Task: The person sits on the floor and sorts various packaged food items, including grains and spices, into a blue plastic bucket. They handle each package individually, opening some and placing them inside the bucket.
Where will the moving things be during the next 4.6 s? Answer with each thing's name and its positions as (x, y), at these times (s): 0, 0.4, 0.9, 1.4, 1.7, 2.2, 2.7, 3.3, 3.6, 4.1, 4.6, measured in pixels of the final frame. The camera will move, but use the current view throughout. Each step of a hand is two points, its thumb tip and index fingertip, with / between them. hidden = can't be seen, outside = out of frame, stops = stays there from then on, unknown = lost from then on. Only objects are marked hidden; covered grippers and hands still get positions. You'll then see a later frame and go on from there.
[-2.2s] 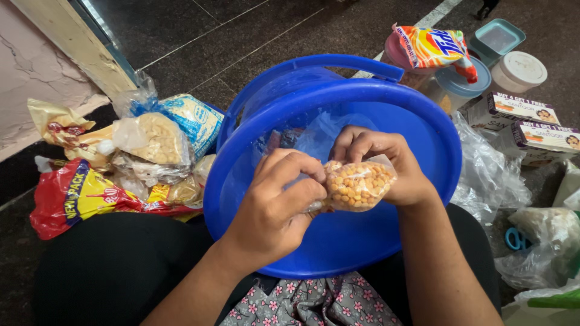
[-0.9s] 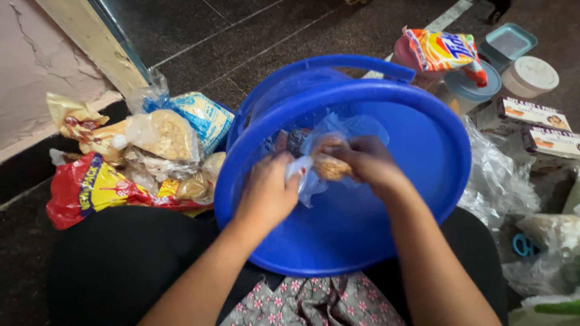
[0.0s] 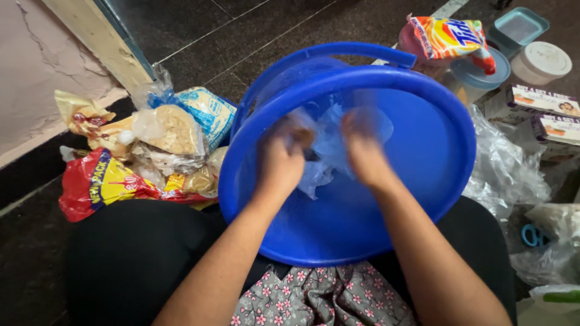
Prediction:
clear bag of yellow lentils: (301, 136) (322, 153) (309, 145) (305, 141) (306, 144) (322, 161) (330, 167) (318, 176) (325, 169) (334, 163) (331, 168)
left hand: (301, 140)/(304, 132) (316, 150)/(324, 139) (295, 147)/(303, 133) (293, 143)/(302, 125) (294, 146)/(303, 131) (309, 160)/(322, 152) (335, 180)/(320, 165) (311, 178)/(307, 169) (325, 169)/(312, 160) (317, 158)/(294, 138) (319, 162)/(319, 148)
right hand: (339, 135)/(335, 118) (324, 143)/(309, 114) (314, 278)/(310, 284) (339, 162)/(341, 142) (360, 137)/(363, 119) (332, 170)/(324, 142) (337, 168)/(334, 154) (322, 192)/(314, 160) (333, 172)/(331, 163) (341, 157)/(333, 157) (349, 163)/(333, 145)

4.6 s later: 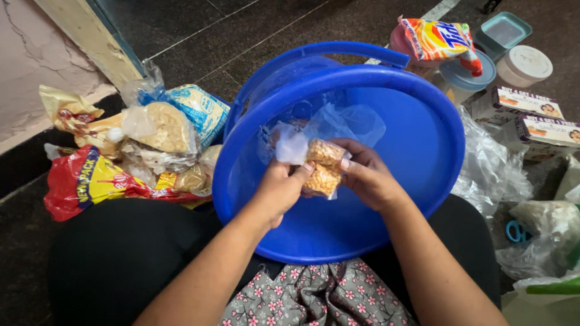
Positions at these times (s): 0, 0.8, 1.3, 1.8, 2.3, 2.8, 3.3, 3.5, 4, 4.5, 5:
clear bag of yellow lentils: (324, 168) (325, 172) (326, 171) (322, 169) (312, 166) (322, 157) (339, 166) (327, 172) (330, 166) (322, 165) (316, 170)
left hand: (312, 163)/(312, 148) (310, 154)/(329, 165) (296, 146)/(327, 182) (315, 162)/(323, 174) (293, 147)/(307, 167) (327, 176)/(324, 179) (331, 185)/(324, 190) (320, 182)/(313, 190) (333, 185)/(314, 183) (314, 174)/(310, 171) (312, 174)/(301, 154)
right hand: (342, 163)/(326, 146) (350, 168)/(341, 164) (346, 157)/(344, 166) (348, 142)/(345, 161) (325, 170)/(320, 151) (331, 166)/(328, 139) (325, 181)/(326, 155) (328, 181)/(320, 155) (336, 163)/(328, 150) (323, 175)/(316, 150) (322, 176)/(313, 155)

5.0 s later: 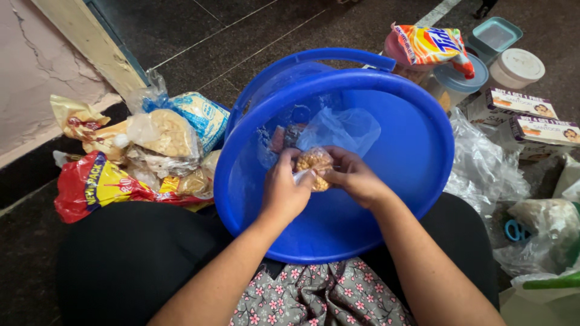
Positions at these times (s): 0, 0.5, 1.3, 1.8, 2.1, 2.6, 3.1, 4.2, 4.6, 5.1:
clear bag of yellow lentils: (314, 168) (318, 163) (328, 167) (328, 163) (338, 152) (331, 166) (337, 177) (67, 188) (67, 178) (112, 162)
left hand: (311, 172)/(299, 152) (311, 171)/(295, 144) (300, 168)/(309, 150) (313, 164)/(304, 155) (296, 168)/(295, 156) (295, 181)/(301, 172) (326, 193)/(334, 150) (124, 165)/(110, 153) (135, 140)/(118, 134) (228, 123)/(221, 123)
right hand: (320, 173)/(311, 153) (323, 164)/(318, 156) (335, 164)/(323, 150) (336, 162)/(326, 150) (339, 159)/(344, 150) (334, 163)/(341, 156) (343, 174)/(336, 161) (352, 146)/(347, 153) (351, 146)/(348, 152) (302, 148)/(299, 131)

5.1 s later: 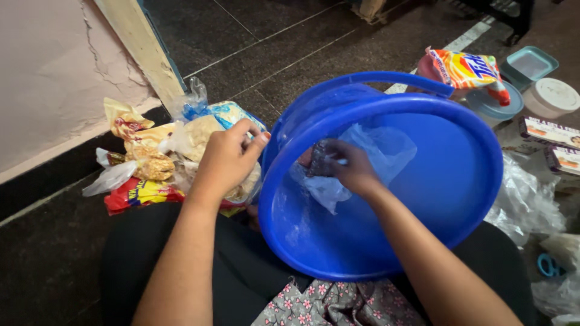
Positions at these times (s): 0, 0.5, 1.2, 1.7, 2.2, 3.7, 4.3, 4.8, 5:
small packet of red lentils: (306, 157) hidden hidden hidden hidden (344, 180) stops
blue plastic bucket: (379, 177) (379, 177) (368, 166) (369, 170) (372, 171) stops
left hand: (266, 138)/(258, 138) (263, 145)/(253, 139) (276, 148)/(273, 142) (277, 148)/(276, 142) (277, 148)/(275, 143) (340, 198)/(326, 207) (330, 199)/(334, 194) (330, 199)/(327, 203) (332, 199)/(331, 201)
right hand: (328, 165)/(326, 148) (362, 172)/(355, 165) (303, 161)/(298, 145) (299, 155)/(295, 148) (309, 160)/(302, 147) (361, 181)/(348, 168) (358, 188)/(349, 171) (359, 190)/(352, 166) (359, 188)/(355, 172)

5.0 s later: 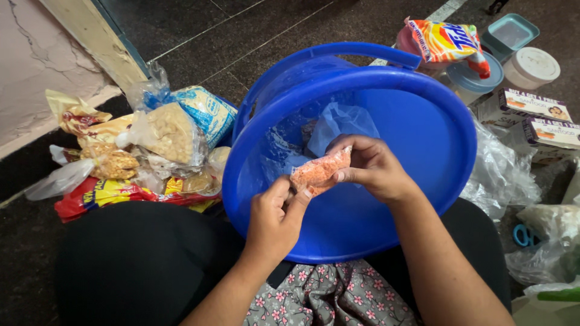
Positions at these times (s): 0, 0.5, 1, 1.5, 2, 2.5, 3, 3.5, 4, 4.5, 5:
small packet of red lentils: (321, 171) (321, 171) (322, 177) (318, 176) (319, 178) (323, 167) (317, 166) (316, 165) (311, 143) (315, 137) (319, 155)
left hand: (308, 189)/(307, 191) (308, 189)/(303, 191) (313, 188)/(305, 174) (310, 186)/(306, 184) (301, 180)/(307, 182) (315, 193)/(320, 202) (305, 189)/(310, 202) (305, 190)/(313, 200) (288, 187)/(278, 178) (224, 156)/(210, 149) (244, 158)/(243, 162)
right hand: (337, 176)/(332, 159) (337, 177)/(330, 158) (334, 180)/(334, 170) (333, 183)/(330, 168) (337, 187)/(322, 168) (343, 178)/(327, 159) (338, 187)/(320, 156) (338, 181)/(324, 155) (323, 155)/(321, 142) (325, 153)/(320, 144) (331, 140)/(322, 137)

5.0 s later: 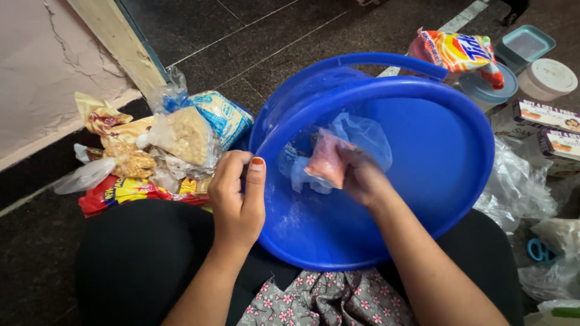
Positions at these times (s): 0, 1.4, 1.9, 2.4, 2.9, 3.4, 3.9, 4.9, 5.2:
small packet of red lentils: (329, 159) (315, 147) (324, 161) (333, 173) (331, 176) (329, 173) (321, 169) (318, 160) (323, 157)
left hand: (257, 160)/(256, 164) (256, 161)/(255, 167) (326, 194)/(314, 174) (310, 181)/(309, 170) (306, 182)/(306, 174) (303, 181)/(304, 172) (319, 185)/(312, 176) (308, 161)/(315, 155) (300, 172)/(310, 157)
right hand: (341, 145)/(332, 142) (320, 154)/(316, 144) (339, 166)/(326, 146) (348, 172)/(331, 155) (346, 171)/(327, 158) (348, 188)/(329, 156) (345, 187)/(330, 146) (331, 161)/(330, 157) (334, 157)/(332, 154)

